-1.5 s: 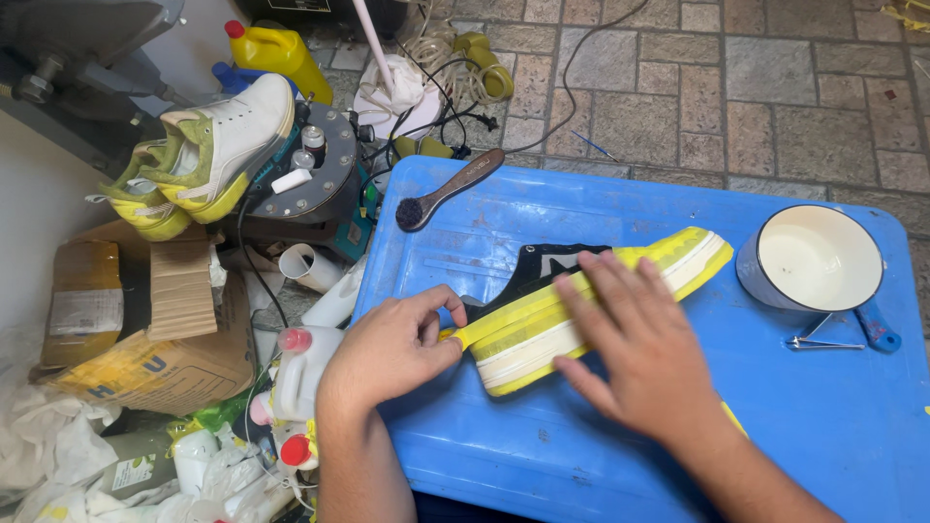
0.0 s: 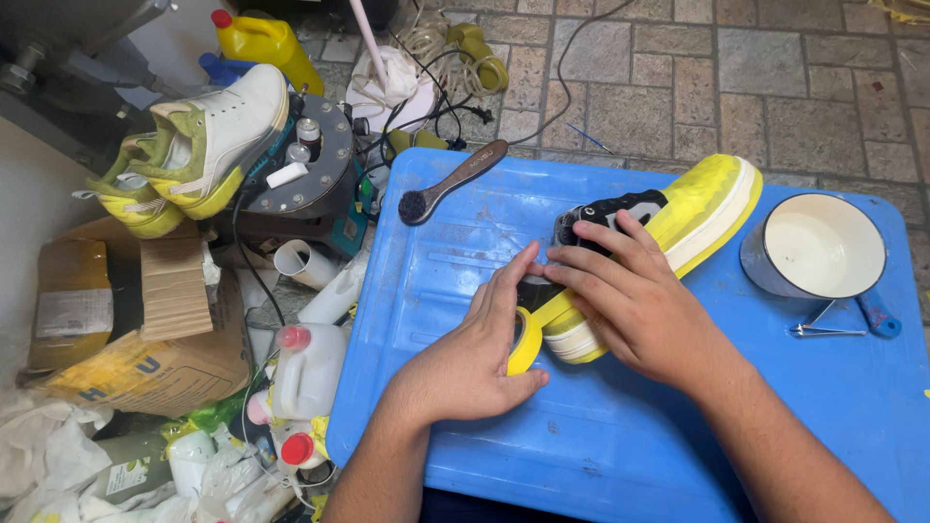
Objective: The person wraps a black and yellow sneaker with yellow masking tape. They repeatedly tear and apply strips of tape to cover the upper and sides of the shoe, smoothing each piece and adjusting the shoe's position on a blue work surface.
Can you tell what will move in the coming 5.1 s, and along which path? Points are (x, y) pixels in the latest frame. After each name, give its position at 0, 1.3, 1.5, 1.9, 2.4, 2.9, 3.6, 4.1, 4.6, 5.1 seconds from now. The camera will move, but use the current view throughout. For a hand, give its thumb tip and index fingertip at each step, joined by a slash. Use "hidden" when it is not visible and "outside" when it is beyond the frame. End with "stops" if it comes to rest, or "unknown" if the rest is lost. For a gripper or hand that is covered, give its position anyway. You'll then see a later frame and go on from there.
black sneaker with yellow tape: (651, 240) (617, 263) (629, 252) (623, 262) (622, 262) (642, 248) (683, 250) (633, 241) (651, 243) (666, 242)
yellow masking tape roll: (523, 341) (496, 371) (492, 372) (492, 371) (490, 370) (496, 369) (534, 371) (523, 356) (535, 341) (543, 320)
left hand: (545, 382)/(524, 244) (539, 325)/(532, 294) (538, 321)/(534, 294) (539, 321)/(536, 294) (534, 321)/(532, 296) (541, 324)/(542, 298) (548, 331)/(538, 321) (521, 318)/(496, 307) (530, 303)/(509, 298) (541, 283)/(522, 279)
right hand: (576, 305)/(547, 267) (591, 259)/(648, 185) (534, 360)/(585, 259) (589, 347)/(595, 266) (640, 295)/(637, 250) (558, 319)/(543, 272) (596, 328)/(600, 298) (601, 327)/(610, 297) (649, 353)/(652, 323) (617, 353)/(635, 310)

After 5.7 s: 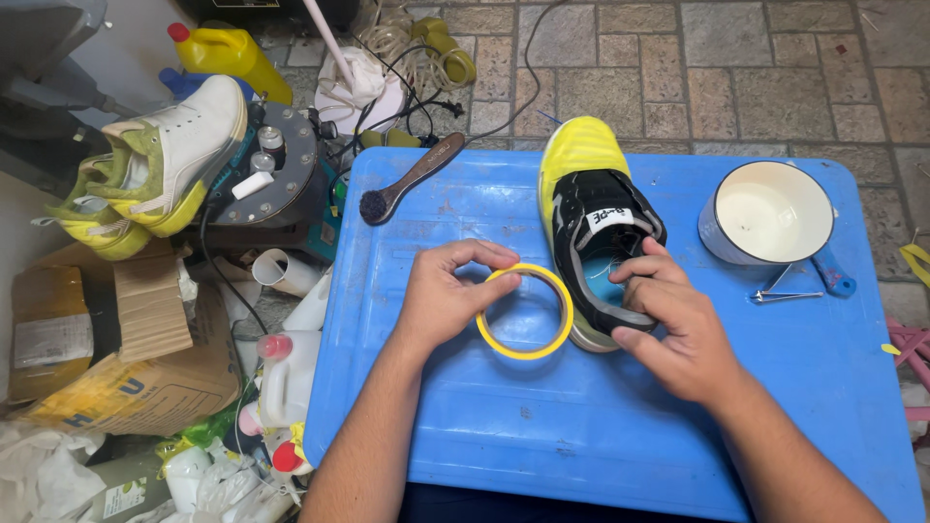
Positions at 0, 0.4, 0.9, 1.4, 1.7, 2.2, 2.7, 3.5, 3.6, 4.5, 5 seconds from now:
black sneaker with yellow tape: (599, 221) (601, 231) (592, 230) (600, 248) (595, 294) (581, 300) (570, 292) (574, 268) (576, 266) (560, 249) (557, 248)
yellow masking tape roll: (525, 312) (524, 289) (523, 288) (536, 290) (553, 313) (507, 260) (459, 263) (501, 295) (505, 291) (472, 354) (485, 352)
left hand: (516, 278)/(509, 266) (492, 271)/(507, 258) (484, 281)/(522, 252) (502, 319)/(490, 300) (531, 351)/(523, 320) (511, 291)/(492, 270) (483, 286)/(446, 289) (506, 302)/(506, 286) (515, 300)/(512, 286) (507, 301)/(495, 296) (501, 293)/(487, 296)
right hand: (618, 335)/(640, 327) (662, 339)/(669, 316) (587, 322)/(603, 288) (657, 325)/(675, 298) (660, 326)/(681, 308) (646, 316)/(675, 305) (642, 315)/(668, 295) (649, 291)/(673, 260) (648, 285)/(671, 257) (599, 265)/(595, 236) (593, 278)/(590, 247)

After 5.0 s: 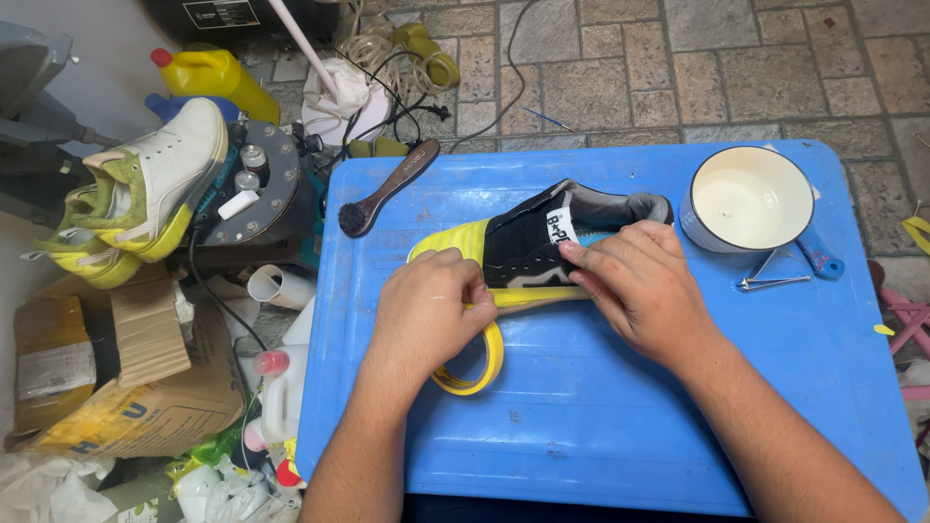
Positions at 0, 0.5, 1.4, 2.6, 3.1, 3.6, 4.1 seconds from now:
black sneaker with yellow tape: (535, 250) (534, 248) (544, 238) stops
yellow masking tape roll: (469, 359) (476, 355) (512, 346) (491, 350) (483, 350) (457, 351) (478, 350)
small blade with yellow taped grip: hidden hidden hidden hidden hidden (539, 314) (517, 313)
left hand: (482, 299)/(468, 302) (492, 300)/(469, 302) (519, 343)/(479, 292) (483, 326)/(470, 309) (478, 326)/(467, 307) (436, 331)/(451, 305) (503, 337)/(467, 313)
right hand: (571, 279)/(565, 248) (544, 301)/(564, 247) (543, 288)/(569, 233) (593, 359)/(598, 344) (511, 312)/(516, 296) (513, 325)/(521, 286) (529, 324)/(520, 304)

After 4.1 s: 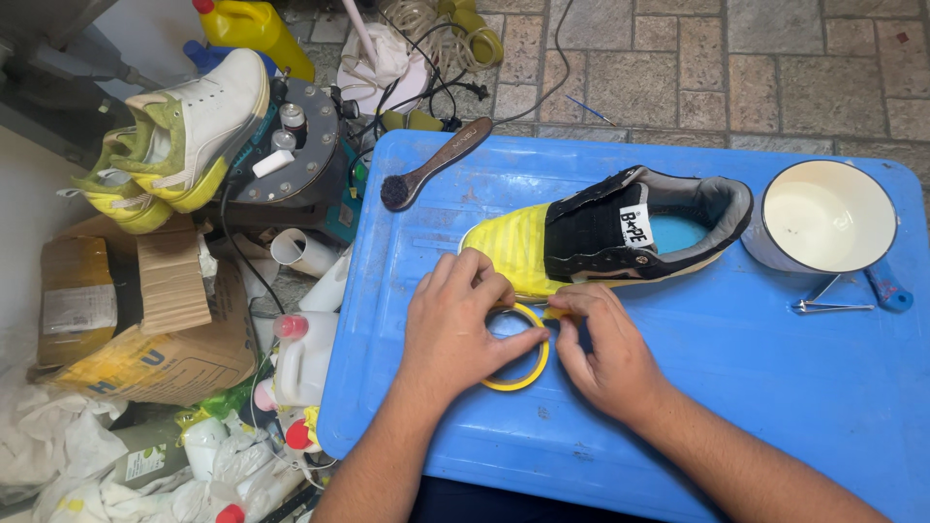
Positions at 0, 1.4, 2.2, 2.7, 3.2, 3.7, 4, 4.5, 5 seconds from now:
black sneaker with yellow tape: (602, 234) (602, 234) (602, 234) (602, 234) (602, 234) (602, 234) (602, 234) (602, 234) (610, 257)
yellow masking tape roll: (511, 347) (472, 325) (461, 326) (457, 335) (457, 338) (445, 324) (425, 315) (398, 304) (398, 304)
small blade with yellow taped grip: (554, 312) (519, 301) (505, 306) (502, 303) (493, 300) (499, 322) (500, 339) (526, 344) (526, 344)
left hand: (538, 336)/(503, 307) (460, 291)/(479, 276) (449, 290)/(469, 276) (450, 298)/(466, 286) (453, 302)/(469, 290) (432, 286)/(447, 274) (415, 281)/(429, 273) (564, 342)/(524, 300) (543, 286)/(536, 279)
right hand: (565, 326)/(559, 304) (521, 326)/(524, 309) (510, 328)/(516, 319) (509, 324)/(513, 315) (501, 316)/(506, 309) (505, 337)/(513, 330) (514, 360)/(516, 347) (609, 297)/(637, 261) (651, 256)/(682, 224)

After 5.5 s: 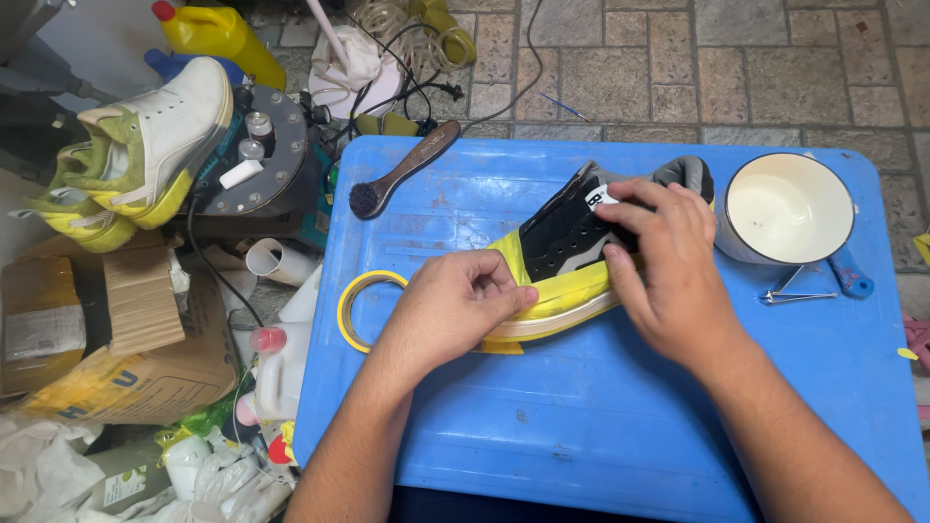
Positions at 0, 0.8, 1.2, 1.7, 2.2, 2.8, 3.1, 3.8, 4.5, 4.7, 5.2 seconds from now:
yellow masking tape roll: (372, 309) (372, 309) (372, 309) (372, 309) (372, 309) (372, 309) (372, 309) (378, 312) (576, 307) (645, 271) (733, 280)
left hand: (534, 296)/(503, 305) (546, 309)/(514, 317) (546, 308)/(515, 315) (546, 307)/(508, 315) (536, 297)/(490, 248) (528, 316)/(501, 234) (527, 339)/(502, 209) (383, 301)/(391, 266) (536, 294)/(525, 264) (575, 300)/(537, 244) (550, 335)/(516, 194)
right hand: (606, 253)/(608, 208) (589, 301)/(600, 241) (583, 297)/(600, 242) (579, 301)/(597, 242) (570, 295)/(600, 243) (568, 300)/(599, 242) (596, 296)/(638, 228) (710, 286)/(734, 238) (615, 355)/(636, 319) (688, 298)/(732, 281) (754, 257)/(778, 235)

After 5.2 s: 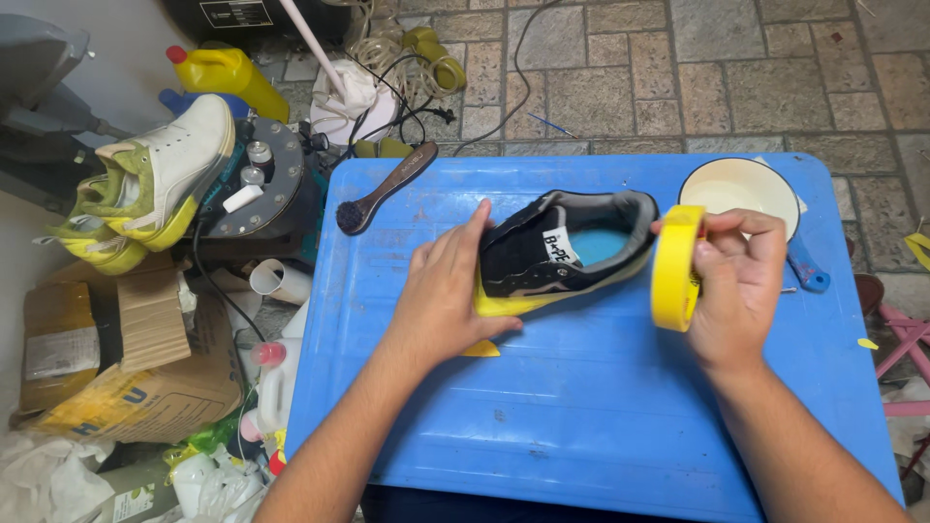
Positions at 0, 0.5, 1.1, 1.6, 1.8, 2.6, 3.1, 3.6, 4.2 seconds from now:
yellow masking tape roll: (677, 269) (648, 273) (657, 260) (668, 250) (665, 250) (582, 309) (515, 379) (514, 392) (487, 369)
left hand: (519, 331)/(478, 198) (555, 387)/(475, 279) (488, 252)/(481, 225) (483, 234)/(477, 215) (478, 239)/(472, 216) (529, 327)/(499, 303) (516, 347)/(533, 321) (527, 365)/(529, 340) (497, 340)/(482, 341)
right hand: (703, 249)/(721, 226) (643, 259)/(654, 233) (649, 241)/(652, 225) (658, 230)/(666, 211) (661, 231)/(672, 208) (629, 300)/(631, 267) (566, 347)/(550, 329) (556, 358)/(542, 337) (570, 321)/(568, 313)

